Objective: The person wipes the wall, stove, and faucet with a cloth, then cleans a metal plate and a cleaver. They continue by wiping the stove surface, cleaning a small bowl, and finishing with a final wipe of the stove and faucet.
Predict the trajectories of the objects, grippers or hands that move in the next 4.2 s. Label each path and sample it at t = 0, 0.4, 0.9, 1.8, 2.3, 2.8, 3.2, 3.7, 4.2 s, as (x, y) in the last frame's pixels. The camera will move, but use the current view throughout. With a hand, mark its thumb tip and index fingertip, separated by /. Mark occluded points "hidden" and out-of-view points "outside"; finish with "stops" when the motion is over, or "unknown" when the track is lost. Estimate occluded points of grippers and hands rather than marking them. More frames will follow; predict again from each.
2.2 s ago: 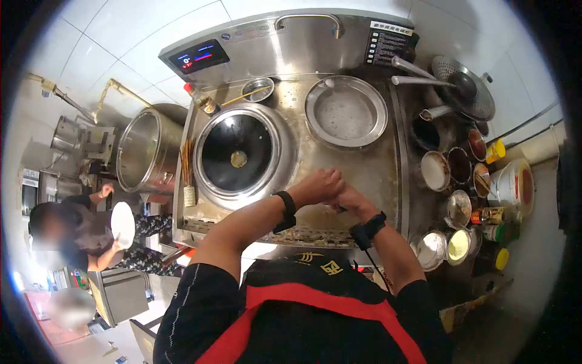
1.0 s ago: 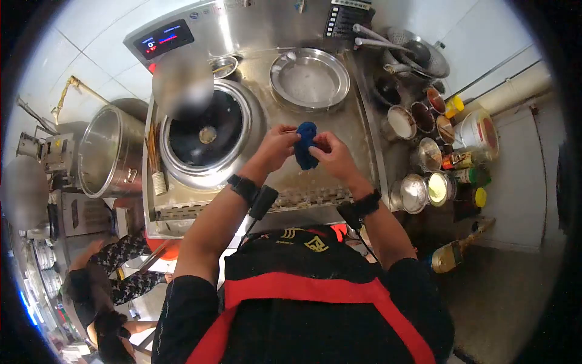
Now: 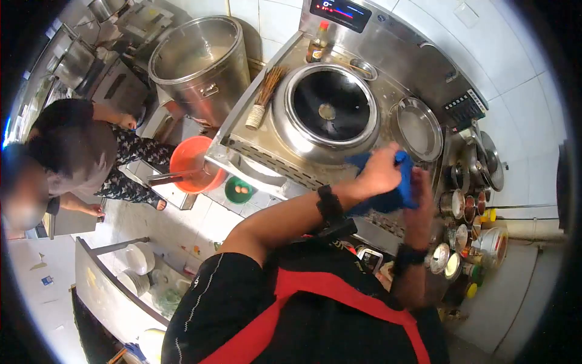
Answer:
blue cloth: (387, 185) (398, 195) (414, 193) (464, 141) (421, 185) (453, 151) (429, 169) (434, 165) (400, 169)
rectangular steel drip tray: (259, 175) (274, 172) (294, 167) (384, 133) (438, 114) (417, 153) (408, 165) (432, 146) (432, 100)
left hand: (403, 169)/(400, 158) (299, 177)/(303, 169) (292, 169)/(289, 165) (434, 135)/(430, 136) (434, 92)/(429, 99) (428, 134)/(430, 139) (425, 147)/(422, 143) (418, 152)/(419, 147) (432, 104)/(424, 104)
right hand: (426, 177)/(414, 169) (410, 190)/(402, 174) (422, 186)/(414, 169) (452, 154)/(466, 139) (430, 185)/(428, 172) (451, 161)/(468, 147) (438, 157)/(434, 154) (452, 147)/(453, 146) (408, 164)/(414, 159)

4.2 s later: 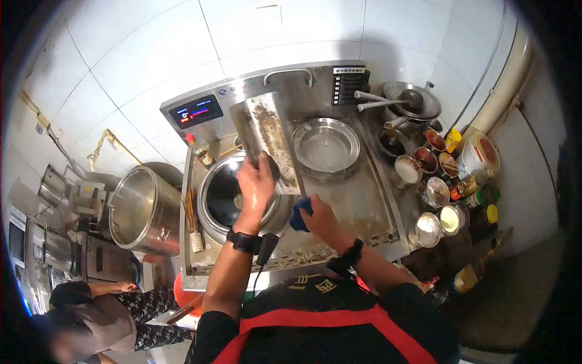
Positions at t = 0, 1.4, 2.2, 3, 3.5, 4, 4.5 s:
blue cloth: (300, 215) hidden (318, 241) (273, 182) (246, 250) (259, 235) (287, 312)
rectangular steel drip tray: (268, 146) (285, 202) (292, 207) (276, 219) (232, 205) (242, 243) (274, 297)
left hand: (263, 155)/(261, 158) (285, 199)/(281, 190) (274, 199)/(284, 194) (266, 216)/(271, 205) (212, 213)/(219, 206) (224, 257)/(228, 244) (260, 304)/(263, 294)
right hand: (303, 206)/(308, 195) (306, 174)/(308, 168) (304, 196)/(301, 197) (283, 197)/(279, 185) (260, 249)/(253, 241) (254, 214)/(253, 217) (274, 298)/(278, 299)

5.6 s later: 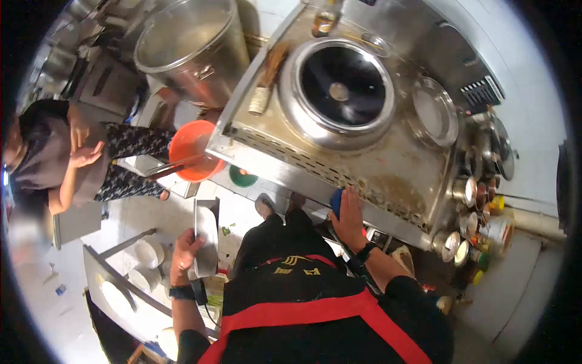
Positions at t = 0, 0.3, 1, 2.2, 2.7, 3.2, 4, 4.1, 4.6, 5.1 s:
blue cloth: (336, 202) (303, 176) (195, 159) (330, 200) (408, 234) (365, 222) (372, 222) (369, 221) (428, 242) (416, 239)
rectangular steel drip tray: (206, 238) (193, 249) (269, 198) (209, 219) (237, 227) (249, 228) (317, 203) (310, 199) (356, 205) (341, 199)
left hand: (204, 238)/(204, 236) (196, 249)/(198, 250) (167, 250)/(169, 248) (194, 215)/(197, 210) (205, 218)/(207, 212) (216, 212)/(220, 204) (248, 187)/(250, 178) (243, 180)/(243, 173) (272, 182)/(271, 176) (256, 180)/(258, 172)
right hand: (332, 213)/(345, 192) (298, 188)/(311, 166) (201, 156)/(201, 147) (327, 209)/(343, 189) (402, 240)/(422, 230) (358, 219)/(372, 223) (366, 219)/(376, 221) (364, 213)/(369, 217) (425, 230)/(418, 241) (424, 233)/(416, 240)

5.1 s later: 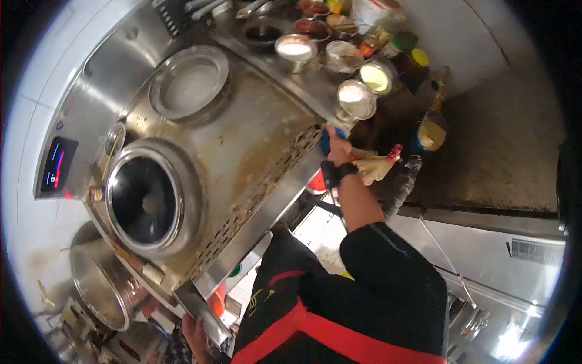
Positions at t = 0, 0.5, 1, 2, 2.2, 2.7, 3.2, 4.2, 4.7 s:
blue cloth: (331, 139) (291, 186) (187, 309) (314, 164) (336, 144) (306, 199) (282, 219) (222, 267) (189, 344)
rectangular steel drip tray: (202, 311) (200, 329) (187, 353) (205, 315) (216, 279) (226, 259) (234, 255) (210, 307) (198, 332)
left hand: (200, 320)/(196, 314) (201, 335)/(195, 326) (198, 360)/(192, 353) (202, 320)/(197, 308) (208, 290)/(203, 283) (224, 260)/(226, 245) (229, 258)/(227, 246) (209, 298)/(198, 293) (197, 342)/(197, 347)
right hand: (326, 129)/(334, 137) (285, 175)/(292, 179) (175, 308)/(191, 308) (315, 148)/(321, 145) (335, 148)/(339, 134) (302, 180)/(304, 186) (254, 243)/(252, 239) (209, 265)/(205, 254) (186, 344)/(183, 336)

